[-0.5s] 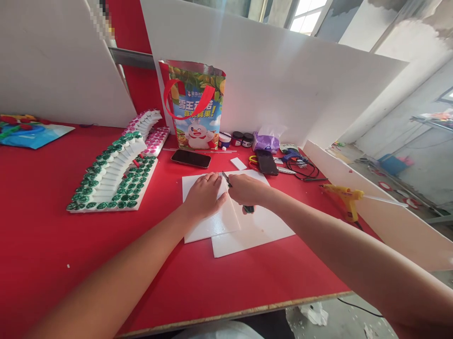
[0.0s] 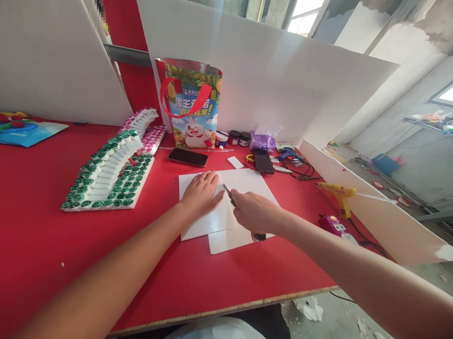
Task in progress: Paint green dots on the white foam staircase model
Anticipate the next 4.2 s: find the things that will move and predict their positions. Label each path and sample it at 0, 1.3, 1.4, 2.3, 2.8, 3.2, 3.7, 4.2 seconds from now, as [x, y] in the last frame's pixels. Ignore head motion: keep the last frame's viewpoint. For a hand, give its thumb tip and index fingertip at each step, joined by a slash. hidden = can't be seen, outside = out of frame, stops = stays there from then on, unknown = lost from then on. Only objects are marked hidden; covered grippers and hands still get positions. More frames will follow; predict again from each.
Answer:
green utility knife: [239, 209] [262, 279] [264, 282] [266, 195] [292, 196] [288, 188] stops
narrow white foam board: [204, 205] [205, 206] [205, 206] [204, 209] [196, 209] [181, 224] [178, 246] [178, 246]
left hand: [222, 190]/[219, 177] [220, 190]/[219, 177] [220, 190]/[218, 177] [220, 190]/[221, 177] [216, 189]/[212, 173] [195, 195]/[200, 182] [210, 173]/[206, 175] [202, 173]/[200, 174]
right hand: [241, 210]/[235, 207] [292, 326]/[256, 262] [295, 331]/[257, 266] [268, 205]/[263, 180] [299, 208]/[293, 187] [276, 195]/[276, 188] [265, 192]/[268, 190] [265, 193]/[265, 194]

